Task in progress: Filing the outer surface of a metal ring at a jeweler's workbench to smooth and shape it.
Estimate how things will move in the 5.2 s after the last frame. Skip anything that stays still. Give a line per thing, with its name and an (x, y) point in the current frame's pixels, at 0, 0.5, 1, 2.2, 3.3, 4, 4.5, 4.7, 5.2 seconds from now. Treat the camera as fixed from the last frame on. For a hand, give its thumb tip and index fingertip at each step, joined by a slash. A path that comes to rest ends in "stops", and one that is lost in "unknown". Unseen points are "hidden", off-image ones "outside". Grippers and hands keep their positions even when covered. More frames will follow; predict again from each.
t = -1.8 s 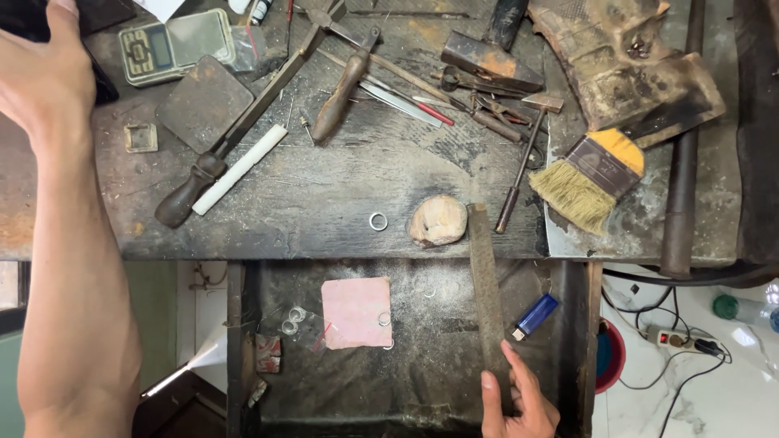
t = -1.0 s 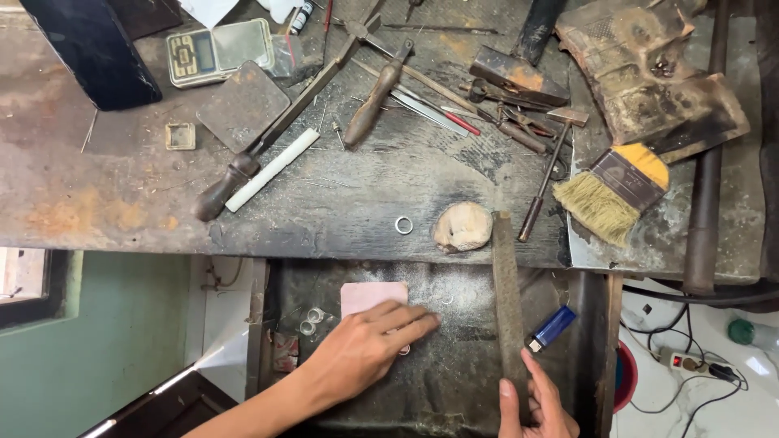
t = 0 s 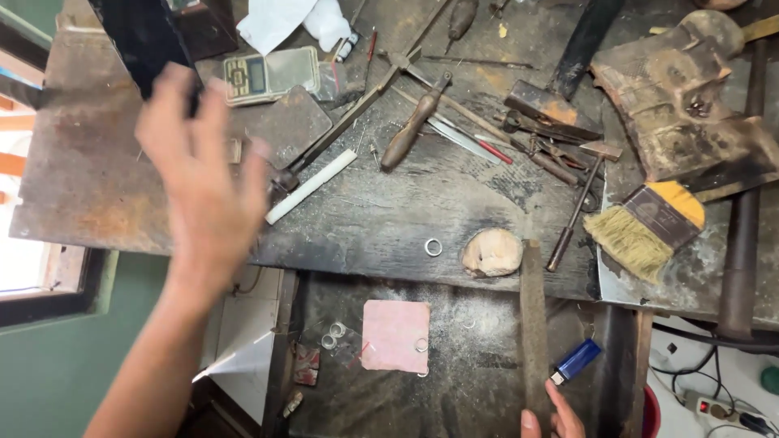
silver metal ring: (433, 247) (439, 251) (478, 240) (516, 242) hidden (523, 243) stops
long flat metal file: (534, 335) (533, 337) (532, 338) (533, 342) (525, 252) (552, 245) (524, 267) (524, 163) (537, 286)
left hand: (259, 136)/(227, 83) (435, 268)/(449, 252) (480, 248)/(481, 237) (514, 245)/(517, 234) (514, 245)/(501, 242) stops
right hand: (527, 415)/(550, 387) (526, 415)/(549, 387) (526, 418)/(549, 389) (540, 436)/(544, 406) (526, 348)/(539, 317) (543, 352)/(561, 321) (519, 359)/(538, 330) (520, 275)/(537, 244) (535, 380)/(552, 352)

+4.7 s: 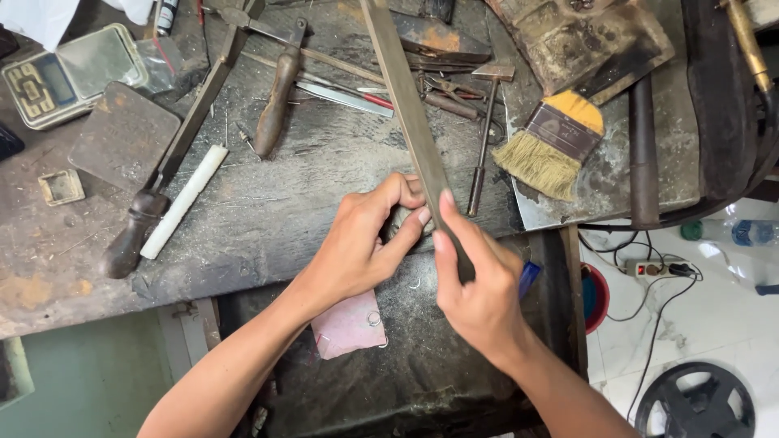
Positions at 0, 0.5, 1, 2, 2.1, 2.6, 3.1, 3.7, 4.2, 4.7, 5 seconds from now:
long flat metal file: (411, 116) (464, 239) (437, 193) (449, 233) (430, 169) (461, 203) (442, 212) (470, 244) (430, 164) (467, 198) (468, 292)
right hand: (439, 240)/(447, 203) (481, 333)/(491, 302) (457, 297)/(467, 264) (465, 325)/(475, 294) (452, 285)/(460, 251) (478, 314)/(488, 280) (460, 307)/(470, 275) (488, 332)/(499, 302) (455, 275)/(465, 240) (486, 305)/(497, 271) (485, 368)/(489, 338)

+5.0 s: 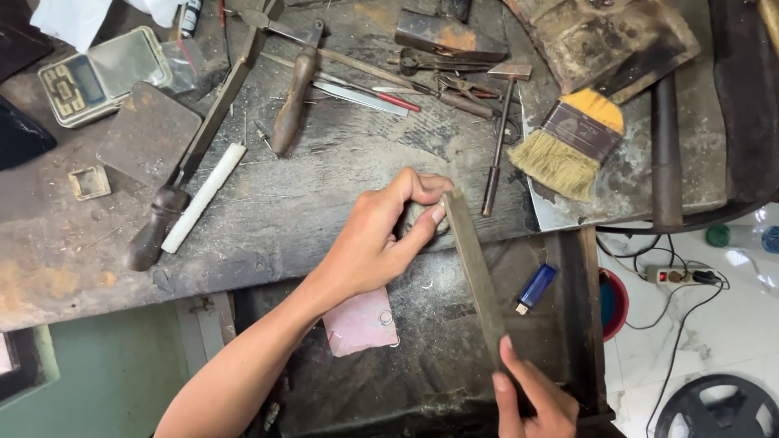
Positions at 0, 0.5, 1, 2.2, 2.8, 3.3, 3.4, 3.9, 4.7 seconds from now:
long flat metal file: (482, 292) (425, 119) (485, 293) (479, 270) (466, 143) (474, 266) (458, 207) (477, 195) (433, 122)
right hand: (499, 369)/(503, 339) (457, 231)/(463, 192) (504, 372)/(506, 344) (494, 358)/(498, 328) (488, 261)/(494, 227) (485, 346)/(494, 318) (475, 303)/(486, 271) (493, 310)/(504, 275) (462, 233)/(461, 202)

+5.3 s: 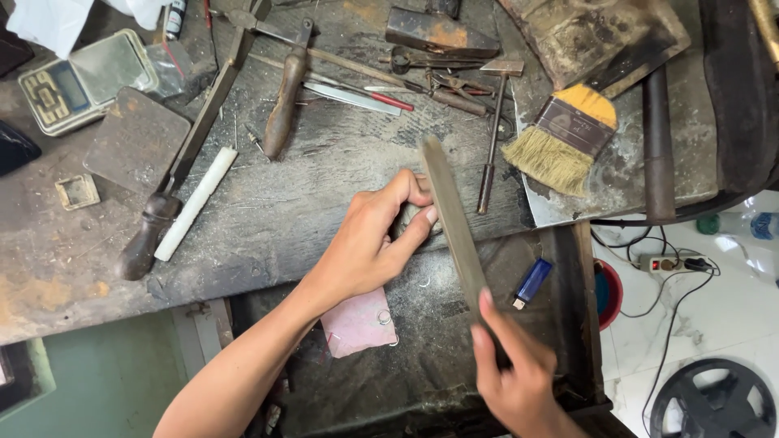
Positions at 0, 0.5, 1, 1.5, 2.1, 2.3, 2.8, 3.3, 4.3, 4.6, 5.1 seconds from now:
long flat metal file: (461, 242) (458, 170) (451, 211) (471, 191) (422, 118) (438, 120) (472, 279) (438, 129) (455, 141) (472, 296) (429, 127)
right hand: (474, 328)/(485, 297) (477, 283)/(488, 248) (467, 306)/(479, 274) (487, 301)/(499, 266) (450, 238)/(460, 198) (466, 240)/(473, 202) (483, 355)/(493, 327) (470, 245)/(476, 209) (476, 262)/(483, 224) (489, 373)/(494, 345) (462, 242)/(462, 208)

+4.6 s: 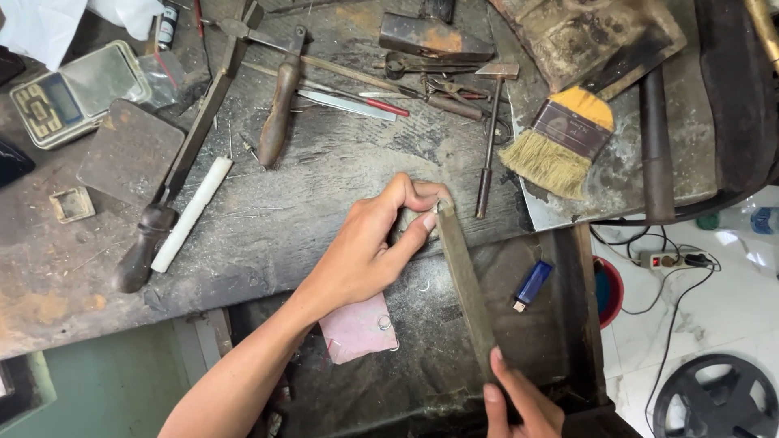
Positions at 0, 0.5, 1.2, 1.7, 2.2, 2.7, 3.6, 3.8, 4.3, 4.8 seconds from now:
long flat metal file: (472, 302) (425, 135) (427, 151) (474, 277) (426, 125) (495, 289) (483, 294) stops
left hand: (431, 216)/(418, 218) (432, 220)/(422, 222) (435, 218)/(417, 222) (434, 217)/(421, 219) (435, 222)/(427, 221) (420, 202)/(424, 189) (419, 208)/(423, 196) (420, 210)/(421, 197) (427, 224)/(423, 204) (432, 224)/(429, 210)
right hand: (490, 379)/(495, 352) (461, 250)/(460, 216) (455, 270)/(465, 235) (494, 366)/(498, 337) (463, 243)/(464, 205) (490, 355)/(527, 326) (482, 353)/(509, 322) (481, 353)/(505, 320) (482, 353)/(502, 319) (475, 369)/(521, 321)

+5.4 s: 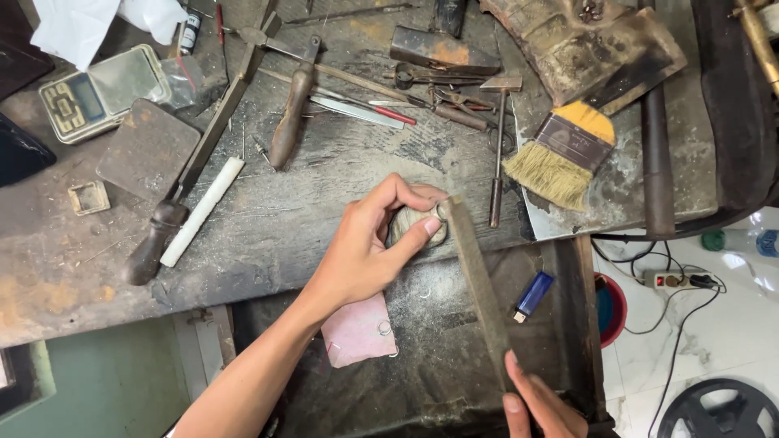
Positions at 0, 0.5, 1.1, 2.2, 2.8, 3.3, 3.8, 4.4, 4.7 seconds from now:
long flat metal file: (484, 297) (477, 289) (418, 136) (439, 192) (485, 256) (439, 193) (441, 144) (464, 251) (412, 133)
right hand: (513, 392)/(506, 358) (497, 379)/(498, 346) (450, 252)/(454, 209) (469, 300)/(478, 257) (507, 353)/(515, 316) (470, 302)/(477, 256) (475, 264)/(481, 223) (492, 346)/(496, 309) (450, 246)/(452, 202)

